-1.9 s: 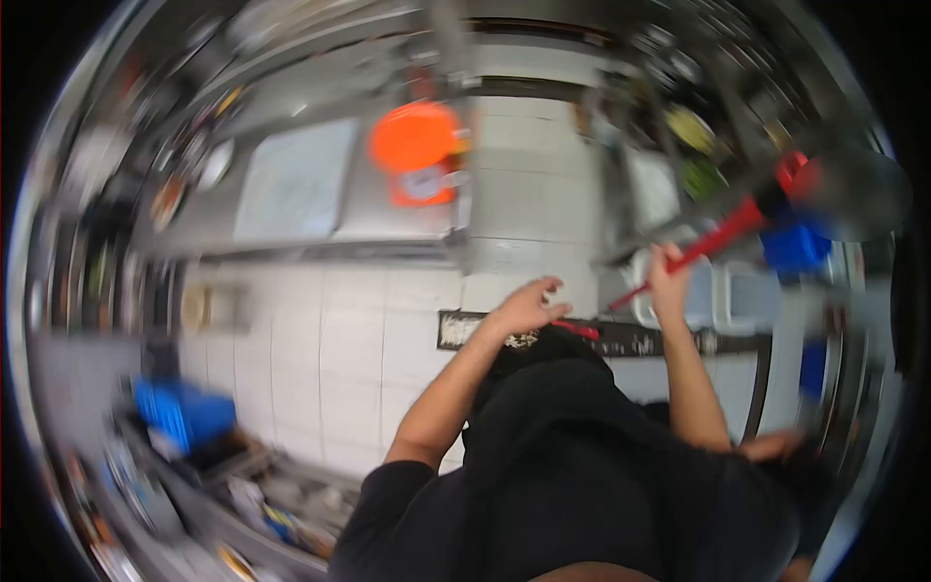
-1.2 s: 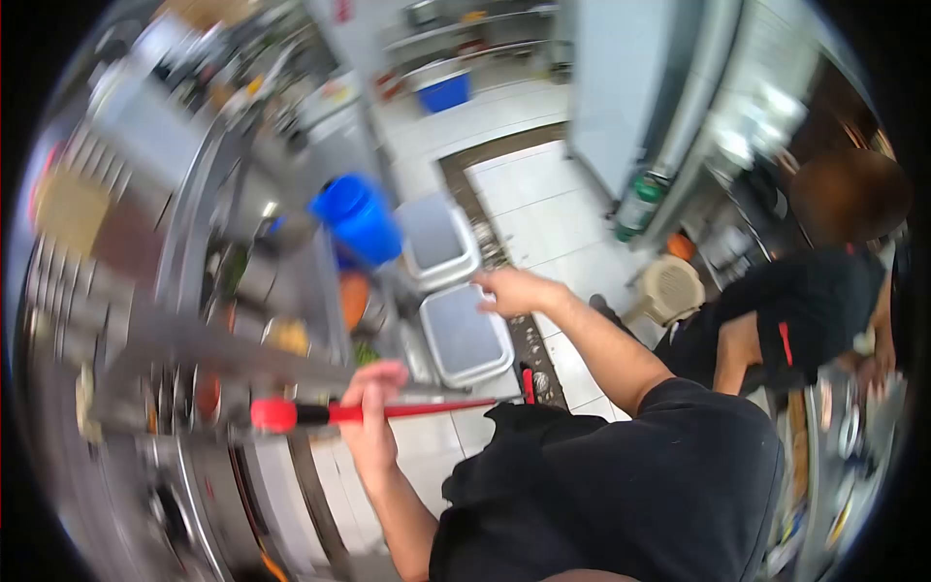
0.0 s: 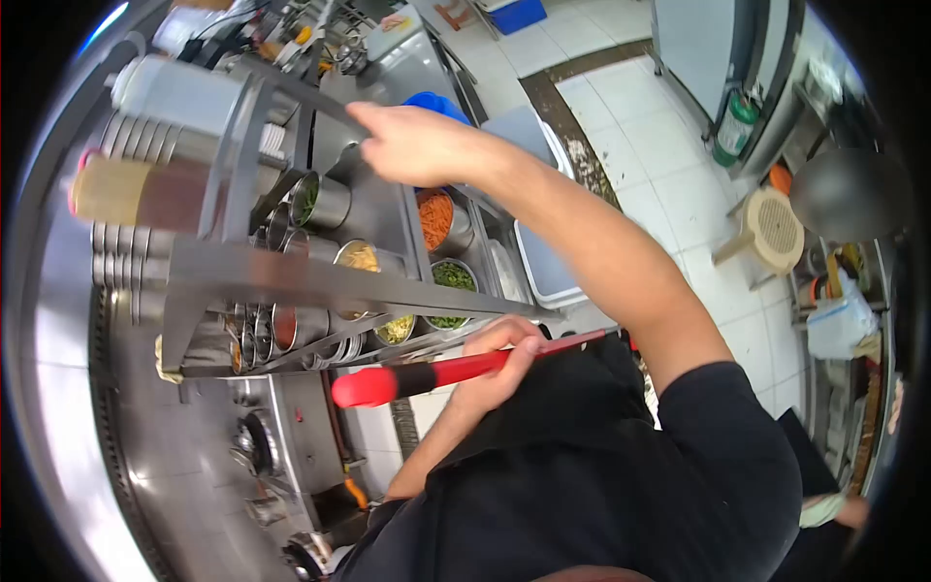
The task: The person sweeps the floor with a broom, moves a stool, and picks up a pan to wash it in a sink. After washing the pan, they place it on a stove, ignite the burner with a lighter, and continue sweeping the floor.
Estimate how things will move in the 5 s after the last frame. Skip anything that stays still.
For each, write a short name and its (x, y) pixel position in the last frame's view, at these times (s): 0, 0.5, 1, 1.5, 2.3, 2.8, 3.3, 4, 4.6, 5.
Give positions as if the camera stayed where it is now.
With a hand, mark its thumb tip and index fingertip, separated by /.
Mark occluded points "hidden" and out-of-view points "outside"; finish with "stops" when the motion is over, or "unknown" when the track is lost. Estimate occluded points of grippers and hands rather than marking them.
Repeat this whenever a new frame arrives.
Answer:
red-handled broom: (531, 351) (592, 321) (637, 308) (663, 278) (728, 183) (680, 106) (637, 109) (749, 106) (652, 58) (631, 19)
beige plastic stool: (770, 231) (770, 231) (770, 231) (770, 231) (770, 231) (770, 231) (782, 298) (786, 377) stops
left hand: (533, 339)/(529, 353) (576, 313)/(571, 312) (562, 327)/(520, 302) (468, 128)/(478, 178) (752, 10)/(751, 35) outside outside outside outside outside
right hand: (376, 151)/(365, 115) (500, 163)/(474, 140) (622, 338)/(638, 312) (659, 307)/(661, 305) (688, 233)/(690, 243) (726, 206)/(736, 194) (762, 287)/(779, 283) (743, 178)/(754, 159) (647, 108)/(653, 118) (637, 74)/(642, 81)

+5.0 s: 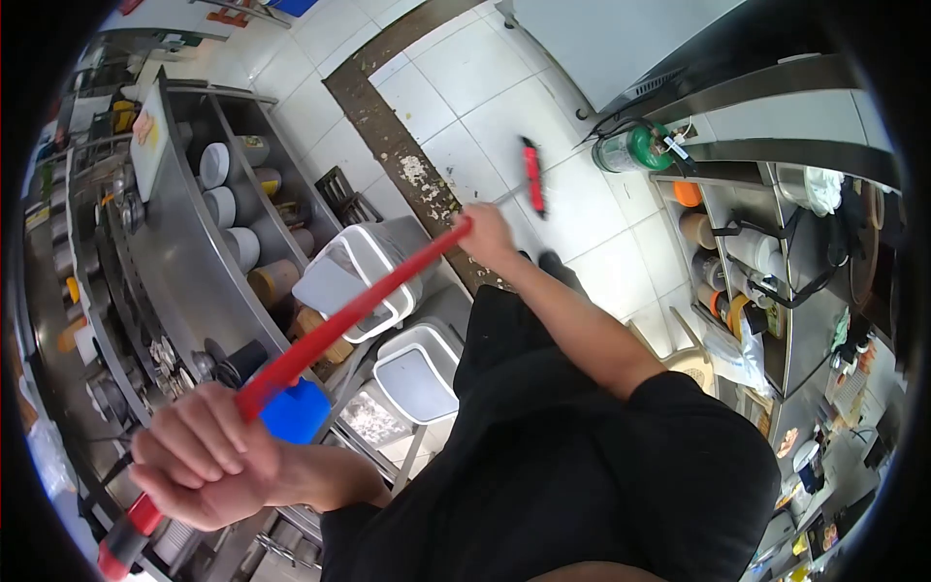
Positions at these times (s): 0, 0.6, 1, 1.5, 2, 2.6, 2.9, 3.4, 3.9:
red-handled broom: (425, 258) (458, 160) (293, 105) (257, 44) outside outside outside (157, 6) hidden
left hand: (138, 459)/(198, 478) (239, 118)/(256, 168) unknown
right hand: (460, 219)/(471, 226) (496, 179)/(503, 182) (353, 129)/(361, 128) (381, 34)/(387, 31) outside outside outside (150, 20)/(153, 20) (114, 44)/(118, 43)

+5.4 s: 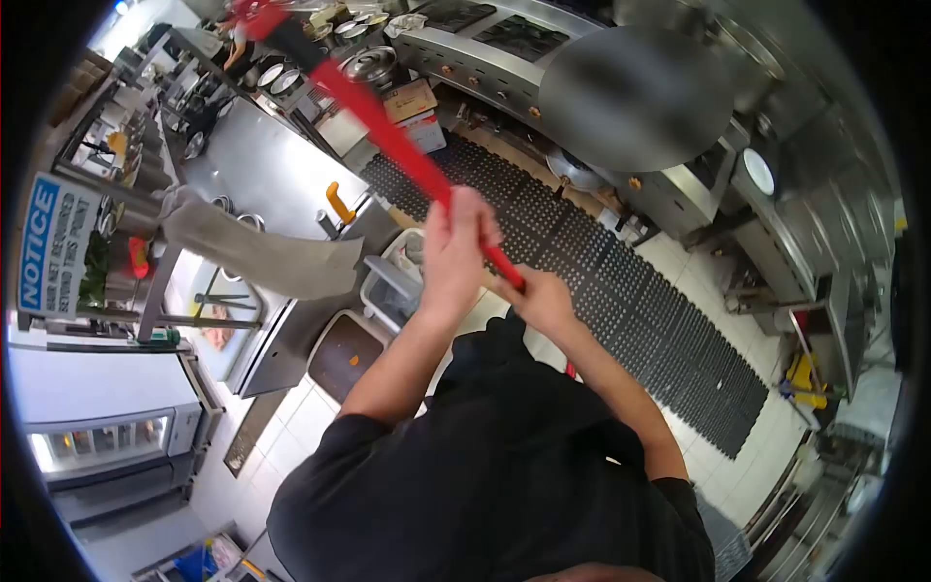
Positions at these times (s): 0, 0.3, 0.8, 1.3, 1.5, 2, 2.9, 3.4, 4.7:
red-handled broom: (499, 260) (419, 175) (339, 138) (332, 157) (334, 154) (341, 166) (338, 156) (328, 168) (346, 161)
worn gray frying pan with black handle: hidden hidden hidden hidden hidden (490, 121) (445, 126) (455, 91) (529, 88)
left hand: (466, 194)/(483, 205) (285, 98)/(318, 109) (242, 95)/(264, 100) (254, 116)/(266, 120) (261, 113)/(267, 119) (258, 127)/(263, 130) (264, 119)/(273, 123) (284, 121)/(282, 131) (551, 95)/(535, 88)
right hand: (500, 285)/(511, 278) (514, 227)/(516, 213) (538, 150)/(541, 152) (509, 138)/(516, 142) (488, 131)/(495, 139) (487, 117)/(486, 120) (481, 156)/(487, 156) (505, 137)/(513, 138) (593, 151)/(600, 148)

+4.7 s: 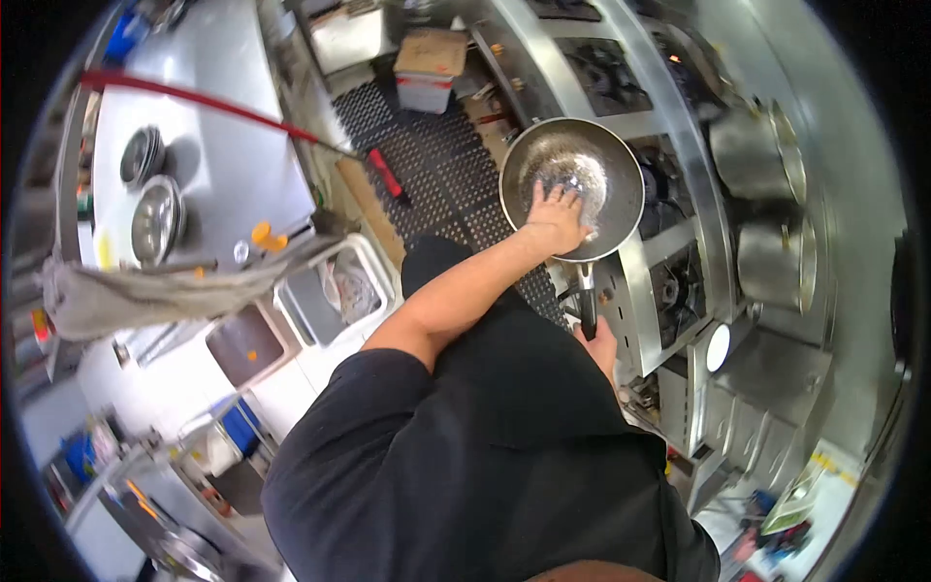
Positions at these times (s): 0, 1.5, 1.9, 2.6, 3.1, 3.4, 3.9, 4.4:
worn gray frying pan with black handle: (572, 189) (470, 230) (436, 191) (418, 185) (422, 195) (421, 190) (420, 185) (434, 174)
black frying pan with metal handle: (513, 132) (513, 132) (513, 132) (512, 134) (523, 133) (494, 115) (521, 133) (512, 134)
left hand: (587, 229)/(579, 196) (491, 241)/(481, 230) (478, 238)/(476, 256) (449, 228)/(444, 231) (447, 241)/(443, 242) (448, 238)/(444, 240) (449, 236)/(446, 236) (464, 233)/(460, 231)
right hand: (578, 325)/(588, 322) (536, 313)/(546, 313) (461, 271)/(467, 272) (508, 128)/(509, 133) (516, 141)/(517, 149) (489, 164)/(494, 172) (514, 137)/(520, 149) (498, 154)/(504, 156)

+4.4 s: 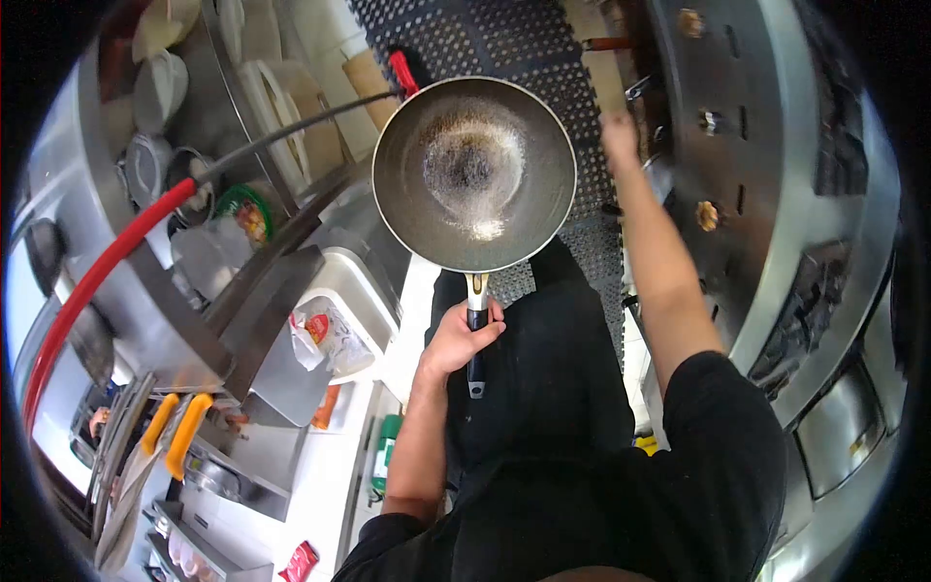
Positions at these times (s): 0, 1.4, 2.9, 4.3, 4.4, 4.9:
worn gray frying pan with black handle: (474, 175) (641, 558) (688, 515) (700, 471) stops
chrome faucet handle: hidden hidden (714, 521) (725, 488) stops
left hand: (504, 329)/(498, 324) (622, 566)/(625, 563) (670, 522)/(670, 519) (681, 477)/(680, 471) (694, 480)/(692, 475) (715, 503)/(714, 499)
right hand: (607, 114)/(615, 116) (545, 499)/(543, 494) (679, 525)/(681, 523) (716, 494)/(722, 494) (715, 498)/(719, 497) (715, 506)/(716, 502)

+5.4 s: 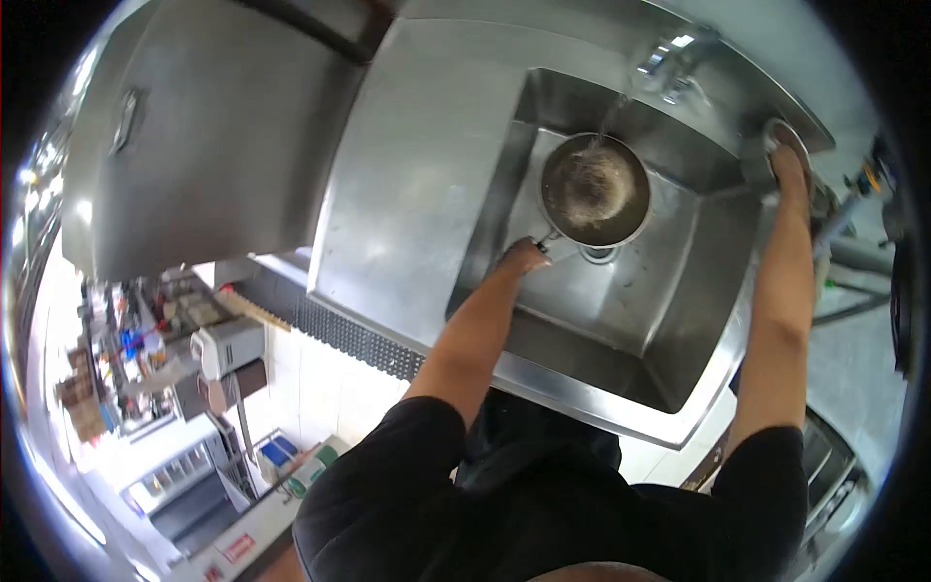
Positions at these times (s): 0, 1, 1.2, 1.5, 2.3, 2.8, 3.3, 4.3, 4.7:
pale scrubbing pad: (775, 148) (606, 185) (574, 187) (618, 166) (611, 184) (602, 171) (609, 165) (625, 200) (566, 198)
left hand: (552, 260)/(530, 250) (568, 246)/(545, 269) (559, 241)/(538, 265) (561, 240)/(539, 260) (560, 244)/(540, 260) (565, 244)/(542, 262) (566, 245)/(543, 264) (566, 243)/(540, 261) (558, 241)/(533, 251)
right hand: (770, 151)/(773, 149) (580, 169)/(584, 161) (560, 208)/(560, 201) (610, 180)/(612, 171) (608, 196)/(611, 185) (596, 180)/(596, 174) (606, 181)/(609, 178) (616, 212)/(619, 199) (566, 211)/(567, 205)

